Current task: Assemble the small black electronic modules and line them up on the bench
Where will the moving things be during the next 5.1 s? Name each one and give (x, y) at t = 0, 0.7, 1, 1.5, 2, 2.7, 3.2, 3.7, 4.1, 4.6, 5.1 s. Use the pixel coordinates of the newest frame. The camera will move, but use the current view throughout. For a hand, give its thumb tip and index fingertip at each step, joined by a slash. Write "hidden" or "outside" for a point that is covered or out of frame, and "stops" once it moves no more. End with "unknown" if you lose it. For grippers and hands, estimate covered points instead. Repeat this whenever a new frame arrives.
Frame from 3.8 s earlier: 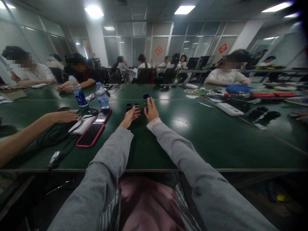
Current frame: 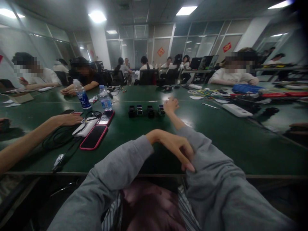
left hand: (190, 160)/(188, 154) (138, 117)/(136, 110) (139, 118)/(139, 110) (139, 118)/(141, 113) (140, 118)/(140, 111) (143, 118)/(144, 112) (142, 117)/(145, 112) (140, 115)/(141, 109) stops
right hand: (167, 101)/(169, 99) (159, 116)/(159, 110) (154, 117)/(152, 108) (154, 116)/(151, 111) (159, 112)/(161, 106) (159, 113)/(159, 109) (157, 113)/(156, 107) (154, 115)/(151, 110) stops

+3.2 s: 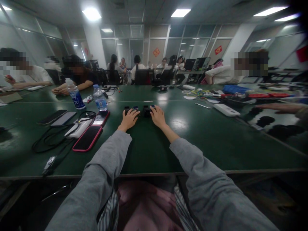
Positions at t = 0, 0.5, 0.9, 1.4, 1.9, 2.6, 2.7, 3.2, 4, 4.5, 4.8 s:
left hand: (137, 118)/(140, 112) (135, 115)/(136, 110) (136, 116)/(136, 111) (136, 116)/(136, 111) (136, 116)/(136, 111) (136, 116)/(137, 111) (136, 116)/(137, 111) (136, 117)/(137, 111) (136, 117)/(137, 111) (135, 118)/(135, 111) (135, 118)/(134, 111)

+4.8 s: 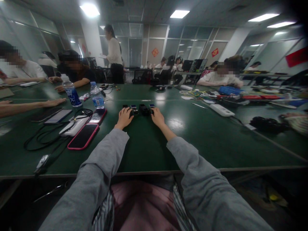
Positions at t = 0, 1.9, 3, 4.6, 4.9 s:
silver smartwatch-like module with blue screen: (152, 108) (238, 127) (238, 127) hidden hidden
black smartwatch-like module: (143, 110) (143, 110) (143, 110) hidden (242, 122)
right hand: (153, 114)/(152, 109) (184, 107)/(189, 100) (144, 113)/(145, 107) unknown

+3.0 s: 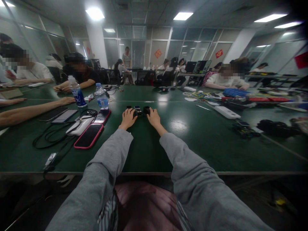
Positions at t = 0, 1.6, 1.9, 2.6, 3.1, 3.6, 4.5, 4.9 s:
black smartwatch-like module: (147, 111) hidden (248, 125) (206, 119) (148, 111) (148, 111) (150, 108) (153, 108)

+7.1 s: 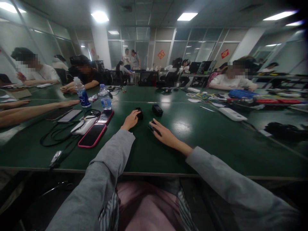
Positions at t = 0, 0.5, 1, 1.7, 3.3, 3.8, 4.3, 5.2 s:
black smartwatch-like module: (139, 114) (139, 114) (138, 114) (140, 113) hidden (260, 127) (255, 133) (142, 115)
left hand: (136, 116)/(141, 112) (135, 116)/(140, 112) (134, 117)/(135, 108) (136, 119)/(141, 115) (136, 119)/(138, 115) (136, 119)/(138, 115) (136, 119)/(138, 116) (135, 119)/(137, 113)

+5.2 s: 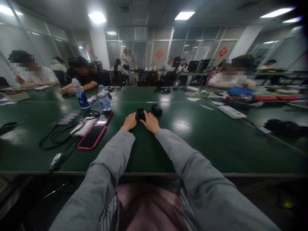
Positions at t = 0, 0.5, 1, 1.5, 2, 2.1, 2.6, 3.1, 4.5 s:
left hand: (135, 119)/(137, 113) (135, 117)/(139, 111) (135, 116)/(138, 113) (134, 117)/(135, 120) (136, 118)/(137, 122) (136, 119)/(138, 122) (137, 120)/(138, 123) (144, 117)/(143, 113) (136, 116)/(134, 109)
right hand: (141, 119)/(145, 111) (144, 119)/(143, 114) (145, 120)/(144, 114) (145, 120)/(145, 114) (145, 120)/(145, 114) (145, 120)/(144, 114) (145, 121)/(144, 113) (158, 118)/(159, 110) (156, 115)/(158, 111)

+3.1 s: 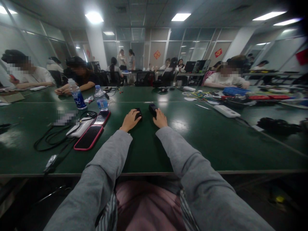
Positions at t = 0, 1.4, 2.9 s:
left hand: (140, 117)/(140, 112) (133, 116)/(131, 109) (133, 118)/(130, 111)

